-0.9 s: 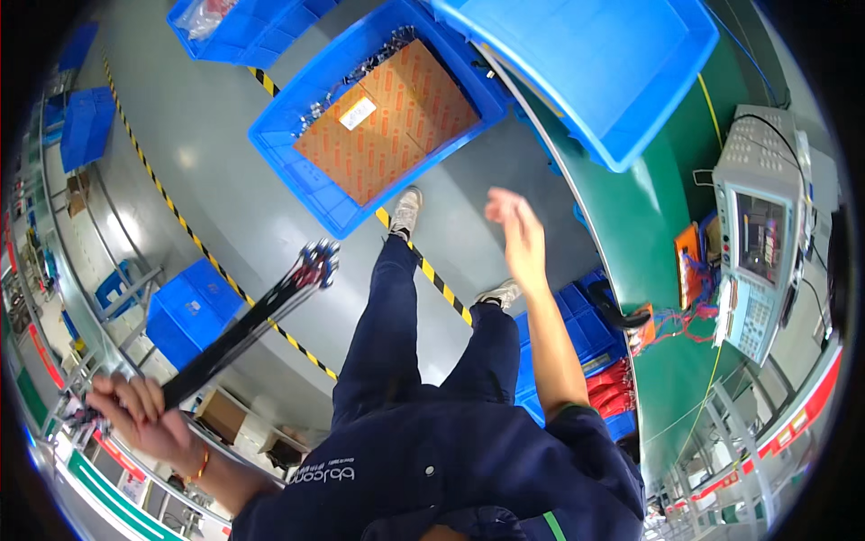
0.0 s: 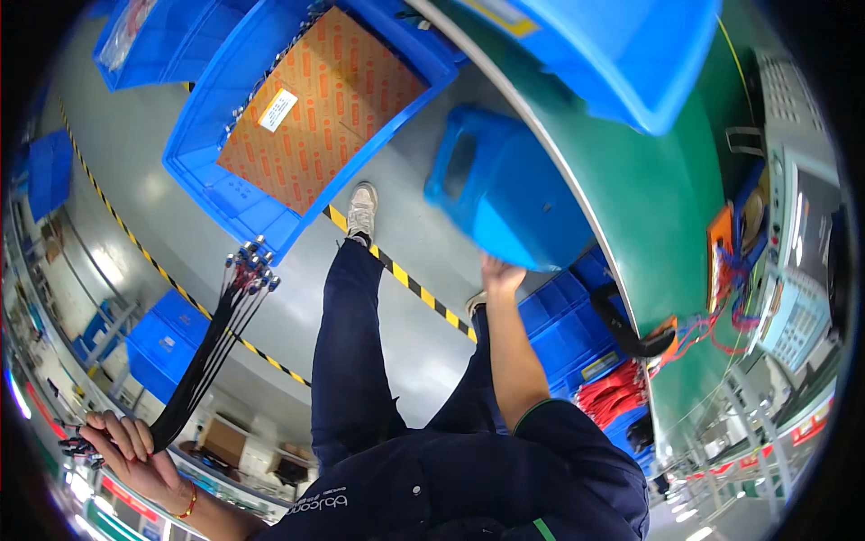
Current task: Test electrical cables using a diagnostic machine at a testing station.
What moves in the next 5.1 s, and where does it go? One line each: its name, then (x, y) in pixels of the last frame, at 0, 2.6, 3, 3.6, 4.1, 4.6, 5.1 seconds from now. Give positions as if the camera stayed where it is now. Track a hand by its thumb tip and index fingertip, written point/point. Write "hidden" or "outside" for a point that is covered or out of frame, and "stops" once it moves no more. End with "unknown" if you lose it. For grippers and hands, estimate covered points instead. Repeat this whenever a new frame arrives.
bundle of black cables with metal connectors: (203, 368) (661, 61) (676, 94) (692, 110) (685, 126) stops
blue plastic stool: (511, 189) (489, 259) stops
black cable with metal connector: hidden hidden hidden hidden (767, 223) (631, 314) (611, 354)
left hand: (90, 434)/(102, 426) outside outside (649, 222)/(665, 187) (646, 280)/(672, 256) (702, 251)/(705, 239) (718, 355)/(720, 339)
right hand: (523, 249)/(512, 235) (667, 192)/(665, 188) (668, 194)/(674, 187) (677, 219)/(698, 218) (737, 280)/(728, 276) (566, 386)/(571, 383) (558, 379)/(560, 380)

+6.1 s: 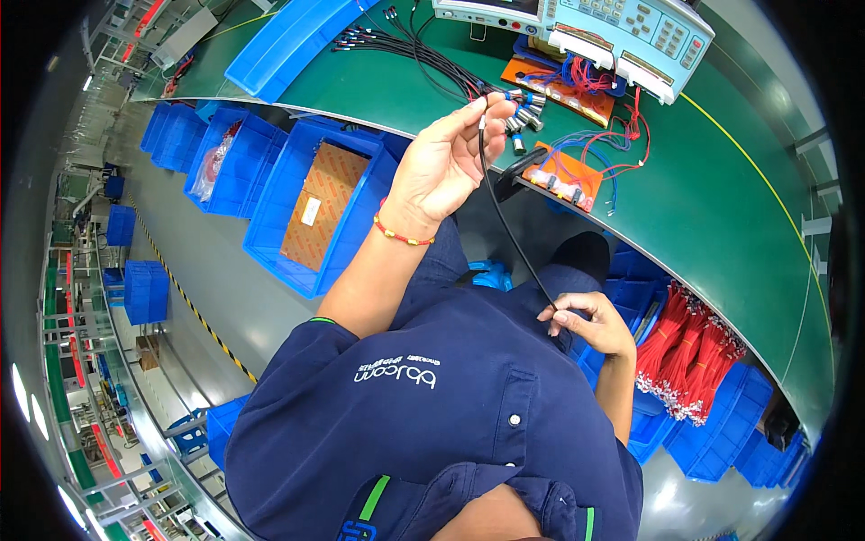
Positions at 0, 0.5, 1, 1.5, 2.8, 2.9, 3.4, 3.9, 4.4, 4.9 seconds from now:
black cable with metal connector: (506, 223) (530, 199) (528, 193) (491, 203) (492, 233) (486, 243) (491, 284) (512, 275) (471, 210) (425, 206)
left hand: (470, 103)/(495, 97) (477, 109)/(504, 107) (457, 99)/(487, 98) (398, 96)/(411, 102) (395, 113)/(414, 121) (377, 130)/(397, 137) (451, 190)/(467, 200) (504, 192)/(518, 201) (389, 120)/(407, 117) (357, 130)/(382, 120)
right hand: (554, 317)/(545, 316) (552, 242)/(531, 245) (549, 233)/(530, 241) (585, 262)/(577, 265) (662, 269)/(645, 279) (640, 269)/(630, 271) (594, 273)/(591, 269) (588, 267)/(584, 260) (576, 249)/(574, 248) (473, 186)/(472, 174)

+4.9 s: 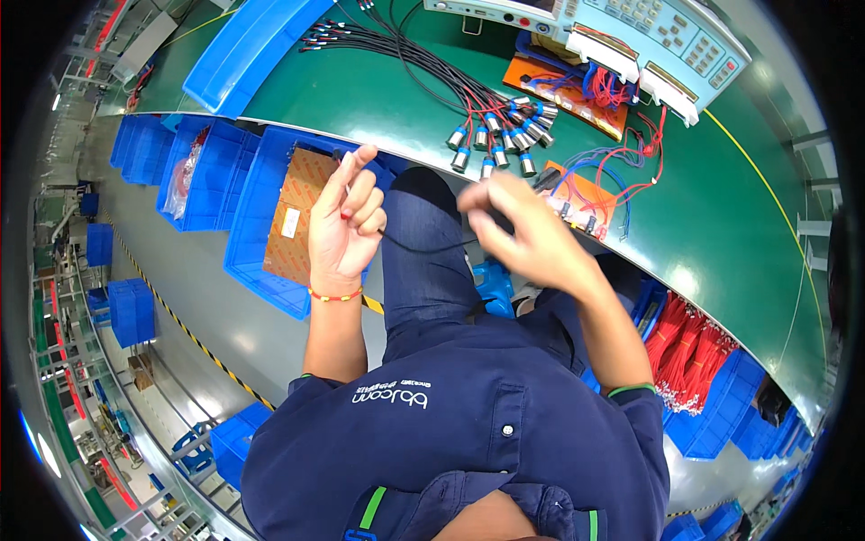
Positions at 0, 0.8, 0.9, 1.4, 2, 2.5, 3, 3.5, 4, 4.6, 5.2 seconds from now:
black cable with metal connector: (430, 250) (410, 212) (404, 197) (370, 173) (401, 183) (412, 202) (418, 205) (356, 203) (397, 226) (421, 147) (418, 176)
black cable with metal connector: hidden (337, 100) (340, 123) (427, 183) (490, 192) (488, 238) (472, 250) (364, 252) (407, 236) (425, 157) (426, 189)
black cable with metal connector: hidden hidden hidden hidden hidden hidden hidden hidden (417, 69) (532, 165) (505, 255)
left hand: (341, 161)/(371, 147) (366, 125)/(408, 117) (357, 107)/(397, 94) (285, 110)/(310, 90) (343, 98)/(389, 81) (383, 108)/(423, 84) (385, 109)/(428, 98) (251, 143)/(268, 145) (364, 144)/(400, 135) (402, 57)/(423, 56) (391, 96)/(425, 87)
right hand: (483, 224)/(480, 208) (443, 149)/(439, 138) (448, 184)/(442, 169) (602, 243)/(595, 230) (700, 252)/(694, 253) (662, 250)/(654, 257) (626, 244)/(618, 250) (513, 240)/(496, 240) (479, 113)/(485, 106) (659, 307)/(654, 299) (684, 246)/(671, 256)

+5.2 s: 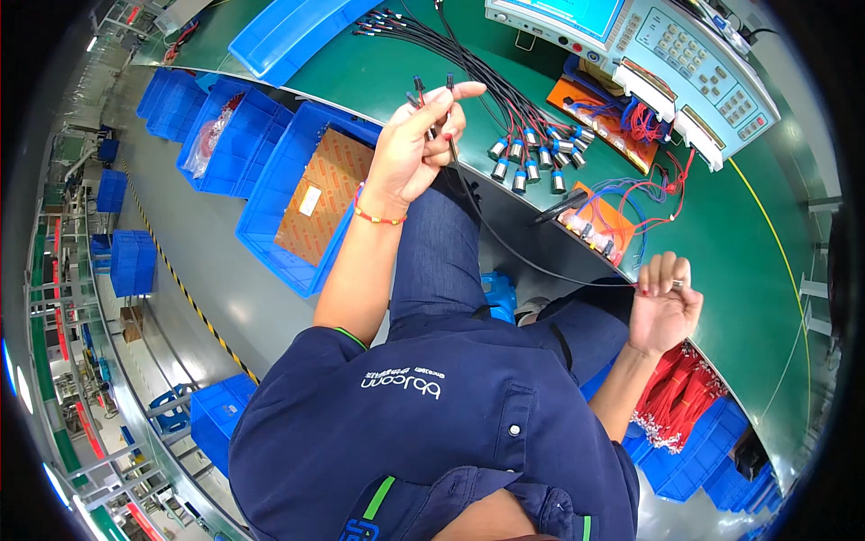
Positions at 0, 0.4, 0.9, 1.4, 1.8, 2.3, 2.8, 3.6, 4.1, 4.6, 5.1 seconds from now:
black cable with metal connector: (457, 173) (455, 199) (447, 203) (486, 230) (511, 277) (542, 312) (541, 290) (548, 314) (568, 319) (569, 318) (565, 301)
black cable with metal connector: (462, 187) (460, 208) (450, 214) (492, 236) (516, 285) (543, 319) (542, 297) (549, 321) (570, 326) (572, 326) (570, 307)
black cable with metal connector: (527, 262) (514, 264) (548, 241) (577, 239) (587, 304) (569, 351) (568, 335) (577, 341) (595, 350) (601, 349) (608, 333)
left hand: (446, 92)/(477, 91) (446, 109)/(478, 110) (425, 120)/(457, 121) (475, 156)/(507, 163) (531, 218)/(550, 237) (570, 261)/(574, 284) (565, 249)/(569, 268) (580, 268)/(580, 288) (600, 271)/(600, 290) (599, 265)/(601, 284) (595, 253)/(603, 272)
right hand: (691, 282)/(679, 289) (662, 276)/(649, 284) (700, 233)/(695, 213) (701, 114)/(714, 70) (709, 278)/(694, 241) (636, 340)/(628, 331) (630, 320)/(620, 316) (635, 323)/(629, 305) (645, 338)/(640, 320) (650, 337)/(645, 319) (656, 337)/(657, 328)

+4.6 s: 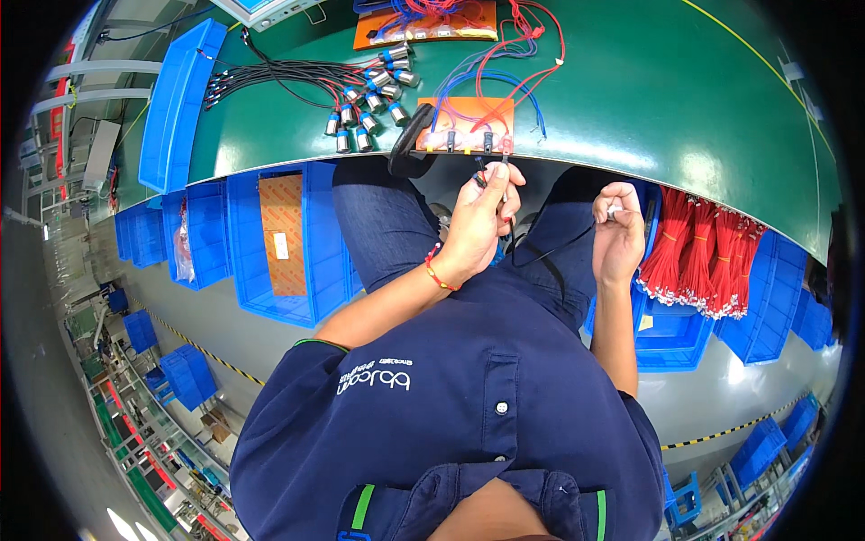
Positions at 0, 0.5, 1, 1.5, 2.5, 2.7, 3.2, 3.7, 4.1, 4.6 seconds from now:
black cable with metal connector: (500, 237) (487, 221) (502, 211) (515, 215) (497, 197) (497, 211) (490, 234) (435, 194) (471, 211) (495, 220)
black cable with metal connector: (508, 243) (497, 224) (509, 219) (524, 222) (502, 206) (502, 220) (505, 241) (549, 173) (574, 223) (580, 255)
black cable with metal connector: (541, 257) (544, 233) (558, 243) (614, 215) (643, 115) stops
left hand: (501, 163)/(519, 181) (486, 155)/(519, 166) (507, 147)/(534, 171) (527, 155)/(545, 186) (508, 131)/(542, 125) (503, 144)/(539, 143) (523, 183)/(556, 172) (430, 123)/(469, 120) (478, 153)/(507, 157) (510, 171)/(528, 180)
right hand: (622, 209)/(606, 191) (631, 204)/(628, 194) (660, 213)/(660, 205) (751, 254)/(755, 234) (775, 177)/(776, 168) (777, 171)/(775, 161) (517, 210)/(517, 191) (655, 235)/(648, 221) (740, 266)/(734, 264) (720, 245)/(711, 229)

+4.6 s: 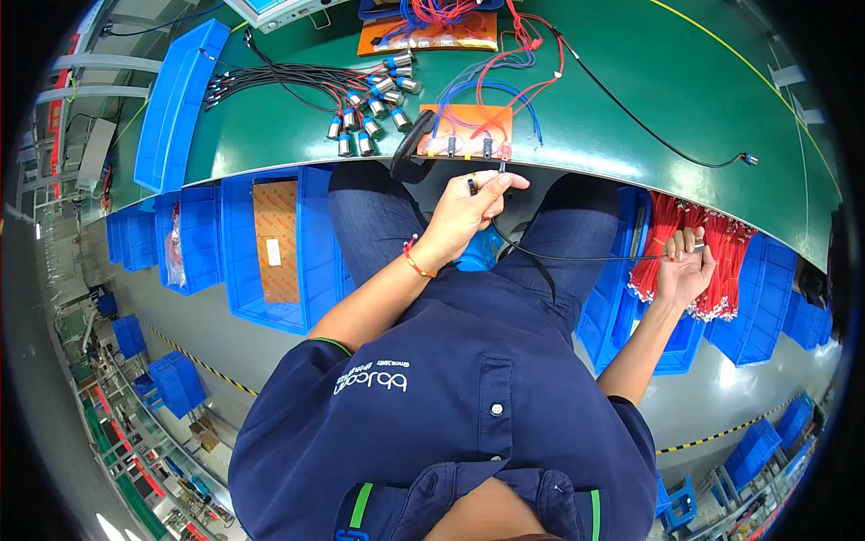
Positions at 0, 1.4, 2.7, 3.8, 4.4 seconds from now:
black cable with metal connector: (492, 225) (507, 246) (530, 192) (566, 254) (575, 247)
black cable with metal connector: (574, 258) (584, 245) (643, 131) (634, 133) (634, 133)
left hand: (507, 177)/(524, 186) (517, 186)/(531, 214) (546, 91)/(574, 92) (497, 173)/(519, 187) (507, 175)/(524, 188)
right hand: (709, 247)/(700, 233) (704, 242)/(702, 234) (764, 167)/(762, 159) (679, 280)/(678, 269) (731, 242)/(725, 233)

